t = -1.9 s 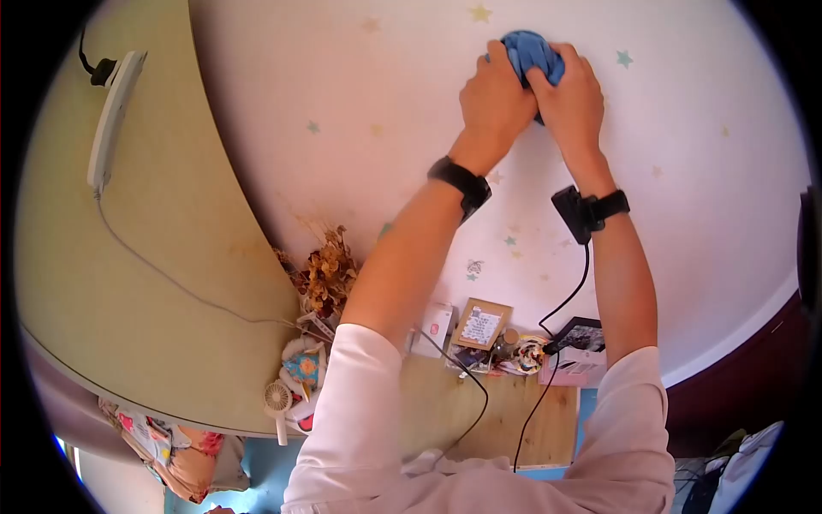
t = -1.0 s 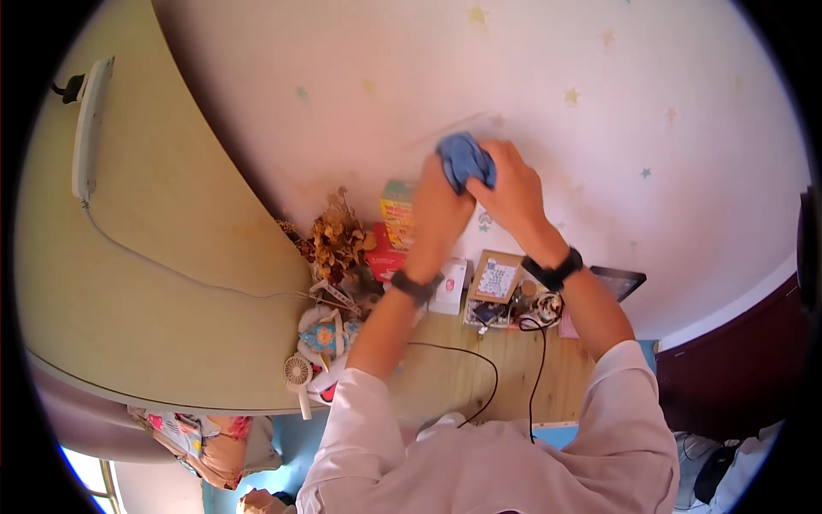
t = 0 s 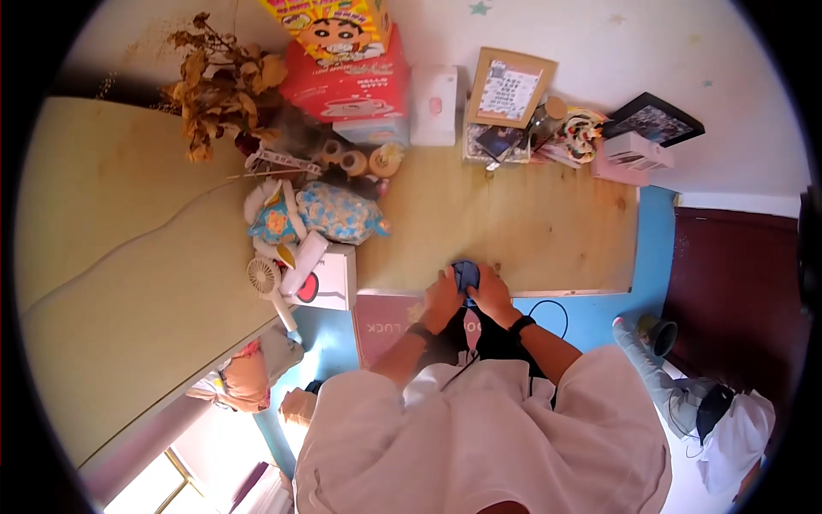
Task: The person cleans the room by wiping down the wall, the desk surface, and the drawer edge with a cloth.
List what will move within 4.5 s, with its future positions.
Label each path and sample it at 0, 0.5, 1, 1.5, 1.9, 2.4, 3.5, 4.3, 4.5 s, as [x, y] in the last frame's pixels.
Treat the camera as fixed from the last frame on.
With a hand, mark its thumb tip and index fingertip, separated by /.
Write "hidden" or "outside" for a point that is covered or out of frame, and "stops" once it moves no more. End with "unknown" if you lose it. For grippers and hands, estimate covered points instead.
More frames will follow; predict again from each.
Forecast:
blue cleaning cloth: [466, 278] [457, 281] [568, 277] [627, 240] [638, 211] [622, 272] [581, 283] [439, 283] [408, 286]
left hand: [461, 292]/[449, 272] [458, 295]/[441, 281] [560, 290]/[550, 275] [624, 251]/[617, 233] [636, 224]/[630, 207] [614, 283]/[613, 271] [577, 293]/[574, 284] [433, 298]/[426, 288] [412, 300]/[395, 290]
right hand: [470, 288]/[478, 269] [462, 293]/[471, 274] [574, 288]/[582, 273] [629, 251]/[637, 241] [638, 222]/[644, 215] [622, 286]/[629, 274] [578, 299]/[589, 286] [442, 294]/[453, 284] [413, 299]/[421, 283]

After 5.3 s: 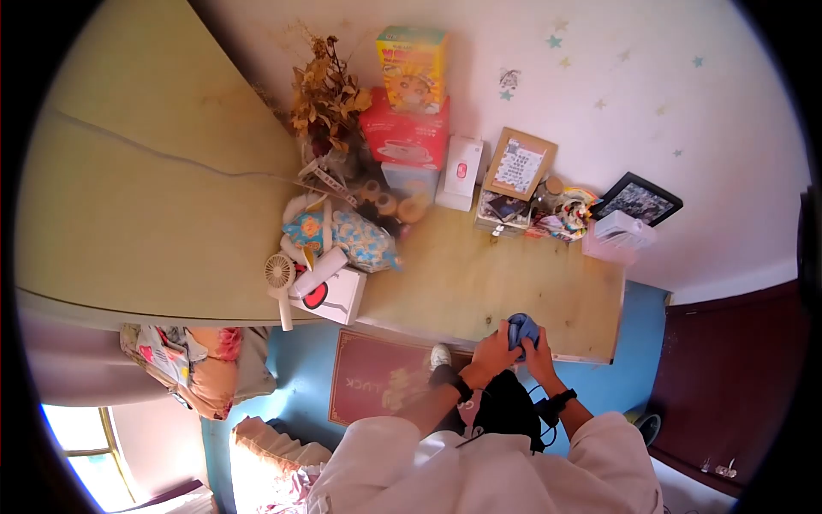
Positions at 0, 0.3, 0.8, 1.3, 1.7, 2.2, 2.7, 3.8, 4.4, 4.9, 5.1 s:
blue cleaning cloth: [521, 330] [590, 288] [724, 245] hidden [769, 92] [707, 16] hidden hidden hidden [760, 96] [736, 129]
left hand: [519, 347]/[506, 326] [589, 307]/[570, 283] [722, 267]/[716, 234] unknown
right hand: [525, 338]/[530, 329] [593, 300]/[596, 283] [723, 260]/[729, 237] unknown

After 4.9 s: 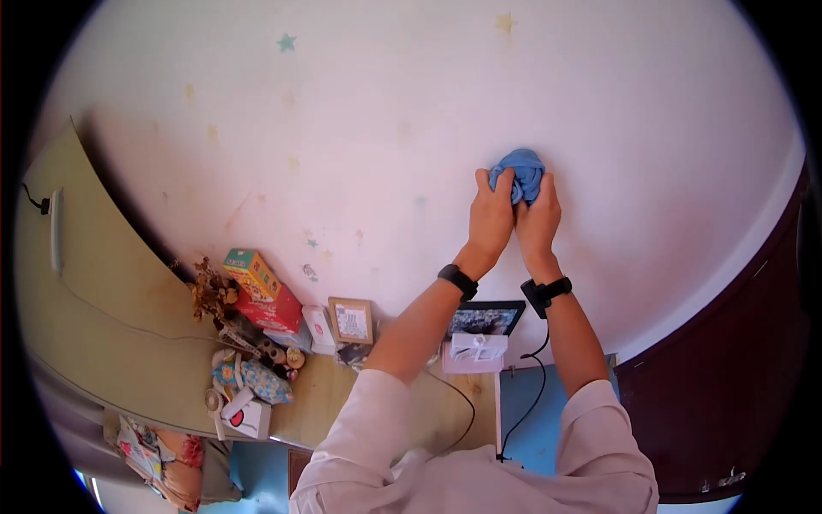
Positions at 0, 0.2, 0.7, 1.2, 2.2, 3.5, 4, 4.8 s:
blue cleaning cloth: [519, 175] [509, 229] [496, 420] [460, 437] [456, 433] [349, 440] [416, 446] [372, 441]
left hand: [509, 200]/[509, 171] [499, 251]/[500, 227] [487, 432]/[488, 413] [462, 449]/[453, 437] [449, 444]/[448, 432] [348, 448]/[343, 440] [412, 457]/[407, 445] [365, 453]/[364, 442]
right hand: [521, 192]/[534, 181] [509, 244]/[523, 235] [495, 426]/[504, 417] [465, 444]/[470, 436] [455, 440]/[463, 433] [355, 447]/[361, 441] [414, 453]/[426, 449] [372, 451]/[382, 448]

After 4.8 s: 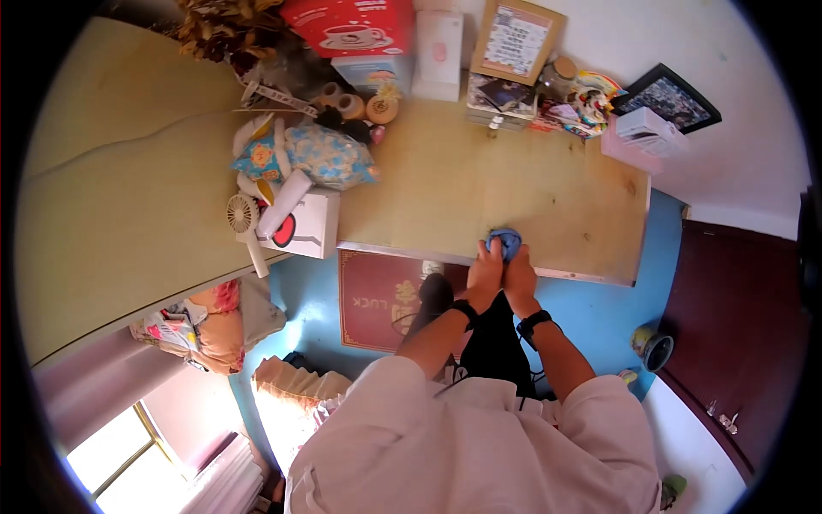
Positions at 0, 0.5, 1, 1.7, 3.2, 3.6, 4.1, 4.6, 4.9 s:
blue cleaning cloth: [505, 243] [396, 212] [421, 149] [435, 214] [639, 232] [640, 253] [587, 263] [536, 259] [530, 268]
left hand: [494, 262]/[494, 245] [395, 224]/[390, 213] [424, 162]/[419, 148] [431, 231]/[425, 209] [638, 244]/[637, 224] [633, 264]/[638, 243] [578, 277]/[581, 255] [529, 275]/[533, 251] [521, 273]/[523, 257]
right hand: [503, 259]/[518, 254] [396, 220]/[410, 208] [426, 157]/[435, 153] [435, 227]/[450, 221] [636, 244]/[646, 241] [634, 264]/[644, 262] [583, 277]/[596, 271] [533, 275]/[547, 269] [534, 284]/[549, 276]

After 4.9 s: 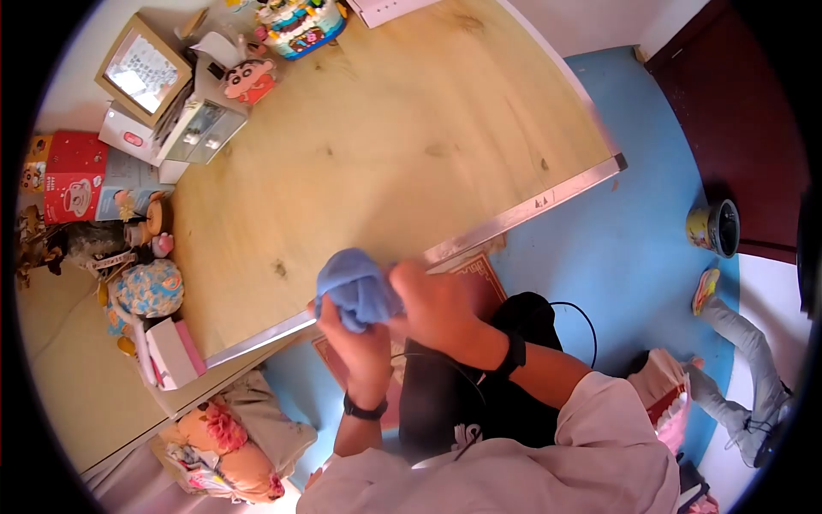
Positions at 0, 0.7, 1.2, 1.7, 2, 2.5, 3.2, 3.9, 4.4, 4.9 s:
blue cleaning cloth: [356, 288] [458, 251] [416, 262] [498, 220] [543, 208] [393, 262] [493, 216] [503, 214] [496, 215] [506, 240]
left hand: [369, 299]/[327, 279] [450, 259]/[452, 247] [415, 264]/[389, 256] [481, 241]/[473, 220] [526, 229]/[543, 211] [396, 269]/[388, 261] [483, 228]/[491, 216] [493, 229]/[503, 214] [482, 238]/[490, 220] [498, 269]/[484, 244]
right hand: [379, 310]/[393, 280] [460, 256]/[478, 235] [431, 267]/[442, 255] [489, 232]/[507, 213] [525, 210]/[545, 195] [407, 262]/[411, 251] [479, 226]/[484, 221] [494, 216]/[492, 210] [493, 222]/[505, 205] [514, 253]/[526, 226]

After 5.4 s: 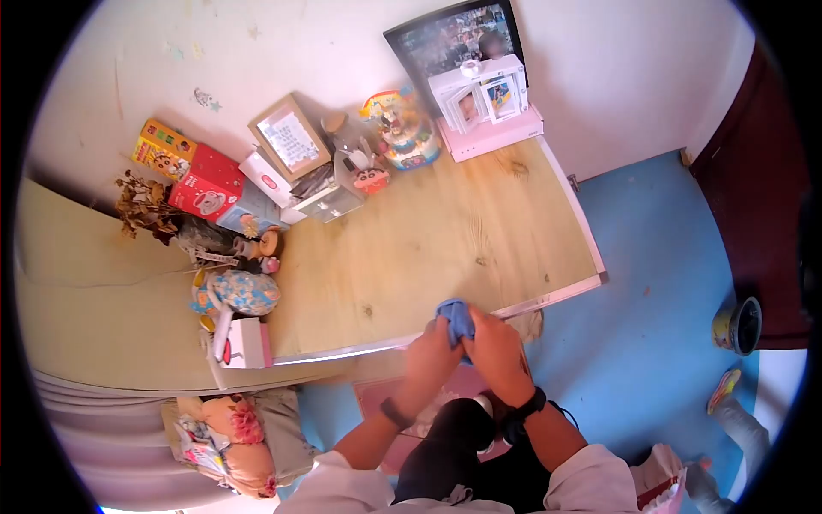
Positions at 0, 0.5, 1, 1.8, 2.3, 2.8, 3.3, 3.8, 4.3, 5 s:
blue cleaning cloth: [453, 320] [429, 329] [309, 322] [337, 304] [318, 272] [519, 174] [586, 269] [524, 183] [476, 254] [294, 325]
left hand: [463, 340]/[445, 327] [435, 348]/[420, 333] [311, 332]/[304, 325] [331, 312]/[332, 310] [321, 282]/[315, 275] [513, 176]/[508, 174] [573, 281]/[567, 266] [521, 201]/[509, 184] [467, 263]/[458, 254] [301, 335]/[288, 328]
right hand: [467, 336]/[472, 312] [442, 345]/[447, 328] [316, 324]/[316, 313] [339, 312]/[349, 296] [311, 274]/[323, 268] [521, 180]/[535, 169] [592, 284]/[606, 268] [535, 187]/[539, 170] [487, 267]/[494, 240] [302, 326]/[299, 313]

